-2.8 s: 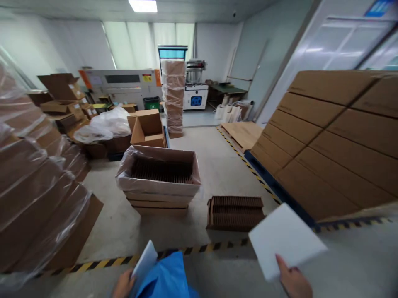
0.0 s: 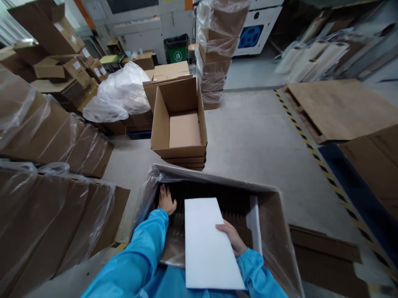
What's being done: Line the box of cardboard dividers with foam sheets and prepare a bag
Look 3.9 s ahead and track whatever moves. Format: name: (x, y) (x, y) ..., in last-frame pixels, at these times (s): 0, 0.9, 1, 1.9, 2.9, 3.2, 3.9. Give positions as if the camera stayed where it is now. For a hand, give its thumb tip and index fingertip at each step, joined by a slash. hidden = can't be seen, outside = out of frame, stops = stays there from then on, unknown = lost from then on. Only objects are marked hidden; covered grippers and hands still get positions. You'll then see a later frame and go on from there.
white foam sheet: (209, 243) (169, 207) (164, 208) (147, 207) stops
right hand: (215, 227)/(210, 218) (180, 197)/(177, 195) (174, 197)/(173, 193) (147, 202)/(150, 197) (148, 206)/(148, 202) (148, 203)/(150, 201) (149, 206)/(148, 202)

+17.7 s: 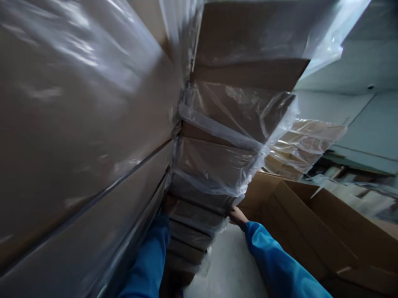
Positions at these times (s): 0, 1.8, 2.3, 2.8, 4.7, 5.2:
stack of plastic-lined cardboard boxes: (233, 124) (193, 217) (193, 217) (193, 217) hidden hidden

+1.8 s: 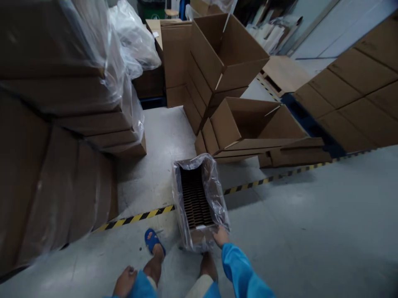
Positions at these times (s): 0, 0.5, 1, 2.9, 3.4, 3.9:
plastic-lined box of cardboard dividers: (198, 201) (199, 198) (182, 207) (187, 205) (187, 204) (177, 205)
left hand: (139, 280)/(129, 284) (185, 235)/(181, 231) (158, 203)/(153, 199) (152, 199)/(149, 200) (167, 240)/(169, 242) (153, 233)/(154, 239)

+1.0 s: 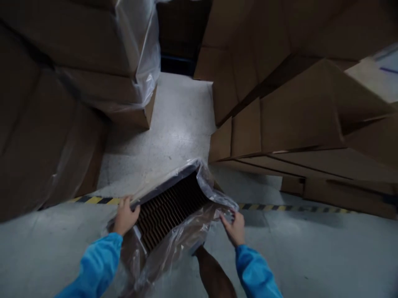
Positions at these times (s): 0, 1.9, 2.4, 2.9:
plastic-lined box of cardboard dividers: (171, 222) (179, 210) (179, 212) (166, 208)
left hand: (137, 203)/(132, 194) (134, 189)/(131, 189) (137, 254)/(139, 258) (120, 237)/(121, 244)

